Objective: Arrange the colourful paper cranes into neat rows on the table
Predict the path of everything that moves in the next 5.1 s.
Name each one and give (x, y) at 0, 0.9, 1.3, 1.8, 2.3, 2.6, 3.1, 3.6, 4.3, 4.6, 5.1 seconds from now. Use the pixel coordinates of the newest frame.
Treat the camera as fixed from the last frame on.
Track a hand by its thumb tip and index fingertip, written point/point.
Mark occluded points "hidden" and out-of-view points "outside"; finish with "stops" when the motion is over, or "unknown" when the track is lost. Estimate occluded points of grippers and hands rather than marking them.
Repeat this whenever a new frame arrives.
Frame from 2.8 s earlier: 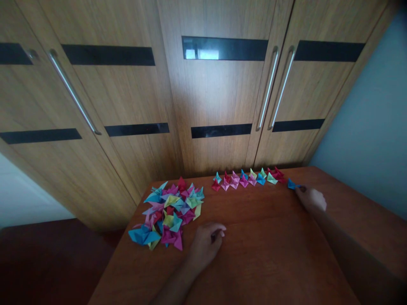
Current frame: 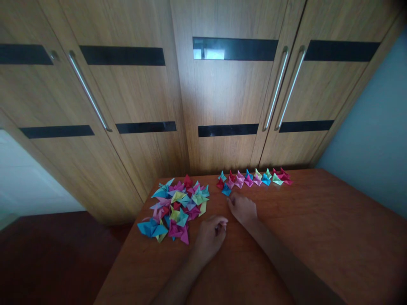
pink paper crane: (175, 230) (174, 228) (213, 216) (240, 192) (238, 191) stops
light blue paper crane: (182, 219) (182, 219) (182, 219) (182, 219) (182, 219) (182, 219) (182, 219) (182, 219) (184, 220) (198, 217) (252, 198)
left hand: (222, 228)/(229, 225) (176, 239)/(179, 237) (207, 228)/(211, 224) (240, 194)/(241, 195) (239, 192)/(241, 189) (241, 196)/(242, 193) (190, 220)/(193, 213) (178, 226)/(180, 220) (178, 228)/(180, 225) (192, 227)/(193, 223) (248, 201)/(250, 202)
right hand: (229, 199)/(233, 203) (244, 212)/(246, 217) (246, 209)/(247, 216) (252, 205)/(253, 210) (252, 205)/(253, 210) (252, 205)/(253, 211) (252, 207)/(253, 212) (252, 207)/(253, 213) (252, 207)/(253, 213) (251, 208)/(253, 213) (260, 201)/(260, 206)

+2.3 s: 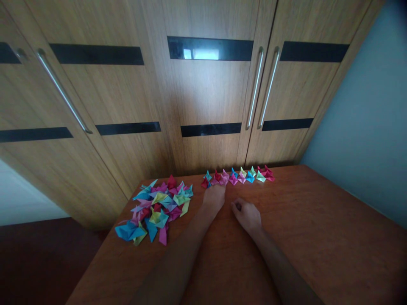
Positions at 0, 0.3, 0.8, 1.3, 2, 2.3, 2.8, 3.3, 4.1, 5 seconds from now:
light blue paper crane: (162, 220) (162, 220) (162, 220) (162, 220) (163, 222) (175, 218) (232, 196) (231, 192) (230, 187) (230, 187)
left hand: (221, 191)/(224, 188) (222, 195)/(223, 193) (167, 222)/(172, 215) (156, 229)/(159, 223) (155, 231)/(158, 227) (167, 229)/(170, 225) (229, 199)/(231, 201) (231, 188)/(232, 190) (184, 217)/(188, 214) (130, 235)/(132, 228)
right hand: (234, 204)/(235, 209) (234, 204)/(235, 209) (233, 206)/(234, 211) (233, 206)/(235, 211) (233, 206)/(235, 212) (233, 207)/(234, 212) (242, 200)/(242, 204) (240, 200)/(242, 205) (235, 205)/(236, 210) (229, 209)/(230, 214)

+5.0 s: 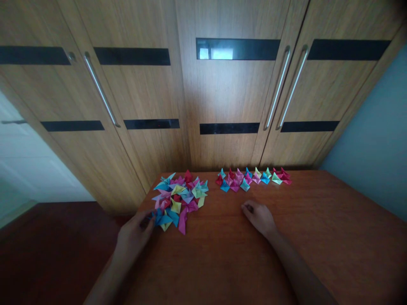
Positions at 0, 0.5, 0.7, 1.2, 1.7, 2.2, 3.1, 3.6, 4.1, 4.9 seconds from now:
pale green paper crane: (198, 192) (198, 192) (198, 192) (199, 190) (241, 194) (260, 185) (255, 185) stops
pale mint paper crane: hidden hidden hidden hidden hidden hidden (200, 189) (200, 189) (200, 189) (261, 189)
left hand: (154, 218)/(155, 213) (175, 201)/(176, 194) (191, 192)/(195, 186) (193, 189)/(198, 187) (238, 198)/(240, 198) (262, 188)/(262, 190) (253, 198)/(253, 201) (219, 227)/(222, 231) (216, 222)/(219, 226) (218, 225)/(221, 229)
right hand: (244, 206)/(244, 211) (244, 206)/(244, 211) (244, 206)/(245, 211) (244, 206)/(244, 210) (256, 200)/(255, 204) (261, 199)/(261, 203) (260, 200)/(260, 204) (239, 208)/(237, 210) (205, 191)/(205, 193) (260, 190)/(258, 188)

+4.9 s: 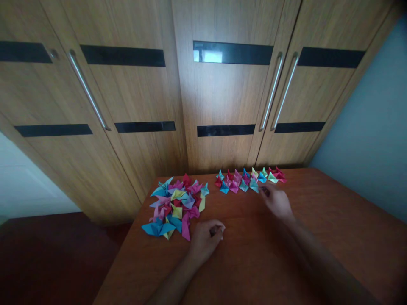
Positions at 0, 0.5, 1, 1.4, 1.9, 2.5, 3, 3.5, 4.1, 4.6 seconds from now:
light blue paper crane: (205, 191) (205, 191) (205, 191) (205, 191) (211, 191) (237, 217) (276, 179) (273, 183) stops
left hand: (222, 228)/(225, 232) (222, 228)/(225, 232) (215, 218)/(219, 217) (197, 189)/(197, 188) (205, 190)/(208, 191) (229, 218)/(235, 218) (231, 224)/(237, 223) (231, 224)/(238, 223) (232, 224)/(238, 223) (229, 222)/(235, 219)
right hand: (260, 190)/(258, 188) (267, 188)/(267, 188) (262, 191)/(261, 187) (254, 201)/(250, 198) (254, 200)/(250, 198) (244, 212)/(242, 215) (283, 184)/(281, 184) (277, 187)/(279, 188) (273, 187)/(276, 187) (261, 195)/(261, 197)

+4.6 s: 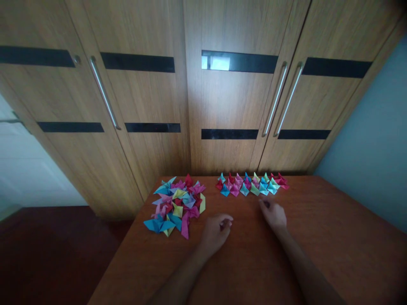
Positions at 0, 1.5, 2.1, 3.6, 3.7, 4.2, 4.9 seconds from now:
red paper crane: (193, 202) (217, 195) (235, 207) (283, 188) stops
left hand: (227, 224)/(234, 221) (209, 193)/(210, 192) (226, 211)/(227, 210) (225, 217)/(231, 217) (226, 217)/(231, 216) (225, 218)/(230, 217) (222, 215)/(227, 212)
right hand: (261, 200)/(261, 202) (256, 202)/(255, 207) (244, 206)/(243, 209) (285, 192)/(288, 194) (284, 192)/(287, 194) (285, 194)/(288, 196) (248, 207)/(248, 210)

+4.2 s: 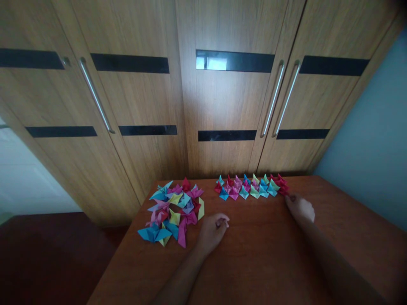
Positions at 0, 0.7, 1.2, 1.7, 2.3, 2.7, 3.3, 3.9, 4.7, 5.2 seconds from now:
lavender paper crane: (188, 208) (188, 208) (188, 208) (189, 207) (216, 213) (235, 226) (291, 189) (295, 192) stops
left hand: (224, 224)/(229, 222) (221, 221)/(226, 218) (175, 211)/(178, 208) (185, 212)/(186, 212) (206, 218)/(212, 214) (225, 228)/(233, 225) (223, 230)/(229, 223) (222, 229)/(229, 226) stops
right hand: (286, 196)/(289, 198) (248, 211)/(248, 214) (248, 213)/(248, 215) (249, 213)/(248, 215) (247, 216)/(247, 219) (241, 225)/(239, 227) (297, 195)/(296, 196) (298, 196)/(301, 198) (300, 196)/(305, 196) (258, 202)/(256, 204)

